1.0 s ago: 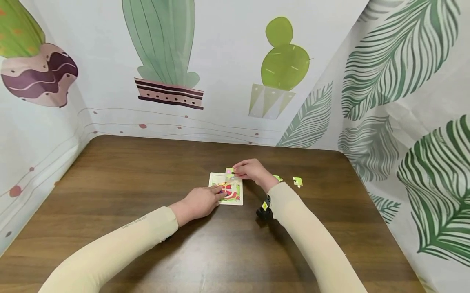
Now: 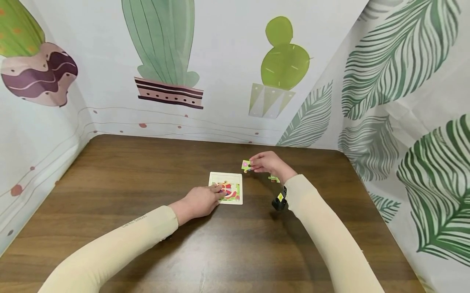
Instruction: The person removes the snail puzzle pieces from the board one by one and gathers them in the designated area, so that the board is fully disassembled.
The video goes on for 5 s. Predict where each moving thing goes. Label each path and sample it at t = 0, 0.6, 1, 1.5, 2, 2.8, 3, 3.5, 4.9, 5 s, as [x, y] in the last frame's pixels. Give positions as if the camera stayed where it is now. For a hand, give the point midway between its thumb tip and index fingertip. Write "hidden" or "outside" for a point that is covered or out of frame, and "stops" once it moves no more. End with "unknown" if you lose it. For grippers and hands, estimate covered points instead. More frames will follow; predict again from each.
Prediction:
pink and green corner puzzle piece: [247, 165] [251, 170] [251, 174] stops
right hand: [251, 162] [255, 167] [255, 170] [256, 173] [256, 172] [256, 172] [255, 172] [249, 172] [234, 179] [234, 179]

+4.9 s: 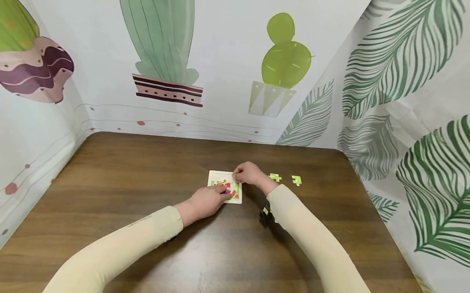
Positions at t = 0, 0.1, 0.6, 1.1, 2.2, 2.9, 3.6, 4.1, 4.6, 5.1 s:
white and green puzzle piece with red tab: [235, 186] [235, 186] [235, 186] [236, 186] [235, 186] [249, 185] [277, 191] [287, 193] [296, 195] [299, 194]
right hand: [234, 178] [234, 178] [234, 180] [237, 180] [238, 183] [253, 182] [281, 188] [291, 191] [302, 193] [304, 193]

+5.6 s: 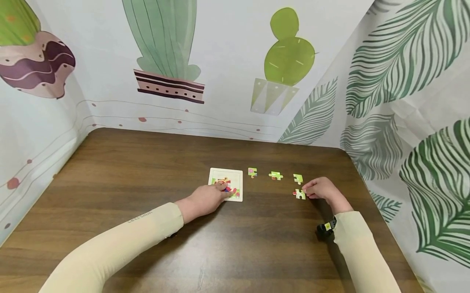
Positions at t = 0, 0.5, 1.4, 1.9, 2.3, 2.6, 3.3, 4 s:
right hand: [305, 192] [306, 192] [291, 175] [263, 166] [253, 167] [245, 170] [232, 174] [229, 176]

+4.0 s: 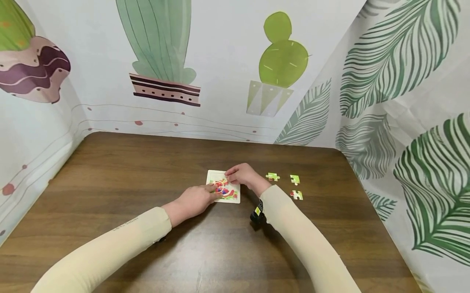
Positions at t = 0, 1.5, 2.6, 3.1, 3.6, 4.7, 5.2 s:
red and yellow multicolored puzzle piece: [223, 185] [223, 186] [224, 185] [224, 185] [227, 183] [262, 182] [270, 184]
right hand: [226, 178] [225, 180] [225, 179] [225, 179] [230, 177] [265, 177] [274, 179]

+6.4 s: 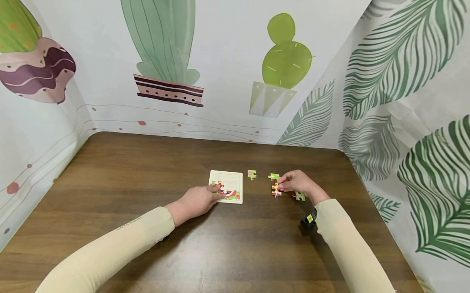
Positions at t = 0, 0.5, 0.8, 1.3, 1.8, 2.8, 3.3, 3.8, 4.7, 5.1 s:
right hand: [279, 186] [279, 188] [279, 188] [279, 188] [279, 188] [255, 174] [236, 174] [224, 179] [222, 183] [220, 182]

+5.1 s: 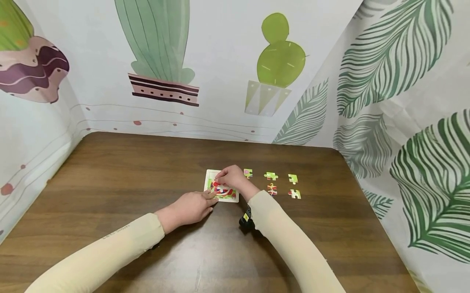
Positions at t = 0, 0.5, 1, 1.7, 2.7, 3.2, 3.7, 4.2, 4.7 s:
green and red edge puzzle piece: [213, 184] [213, 184] [214, 183] [219, 179] [246, 184] stops
right hand: [216, 181] [216, 181] [217, 181] [224, 180] [250, 180] [252, 184] stops

